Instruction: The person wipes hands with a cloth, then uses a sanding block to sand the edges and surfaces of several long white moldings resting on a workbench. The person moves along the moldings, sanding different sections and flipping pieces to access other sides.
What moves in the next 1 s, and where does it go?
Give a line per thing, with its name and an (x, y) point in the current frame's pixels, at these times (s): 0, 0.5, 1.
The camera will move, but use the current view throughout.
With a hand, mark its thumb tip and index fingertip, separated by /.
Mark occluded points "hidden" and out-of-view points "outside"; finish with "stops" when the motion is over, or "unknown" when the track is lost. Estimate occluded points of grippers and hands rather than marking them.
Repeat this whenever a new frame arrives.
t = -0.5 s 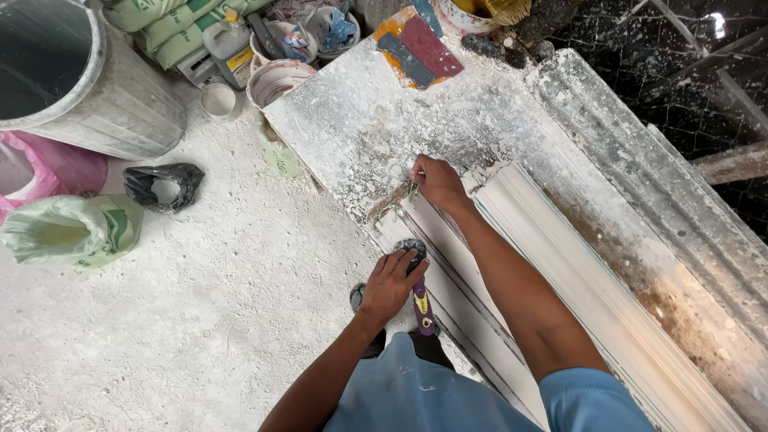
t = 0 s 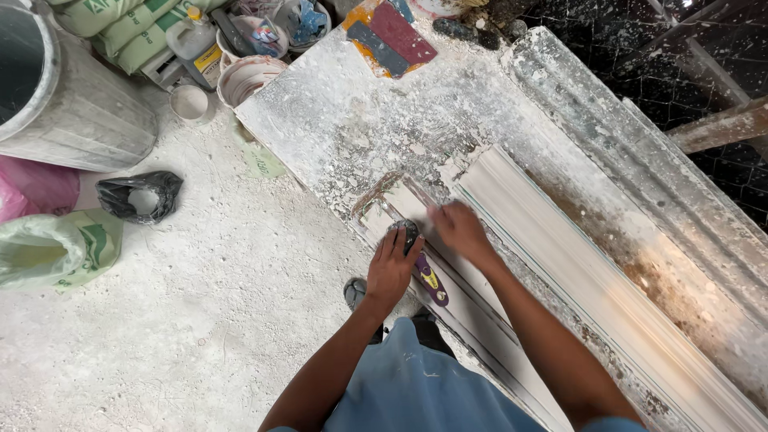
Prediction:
scraper with purple and yellow handle: (424, 265) (415, 240) (413, 238)
left hand: (406, 256)/(417, 234) (411, 249)/(411, 222) (409, 241)/(408, 217)
right hand: (426, 216)/(433, 221) (418, 255)/(423, 230) (414, 249)/(416, 225)

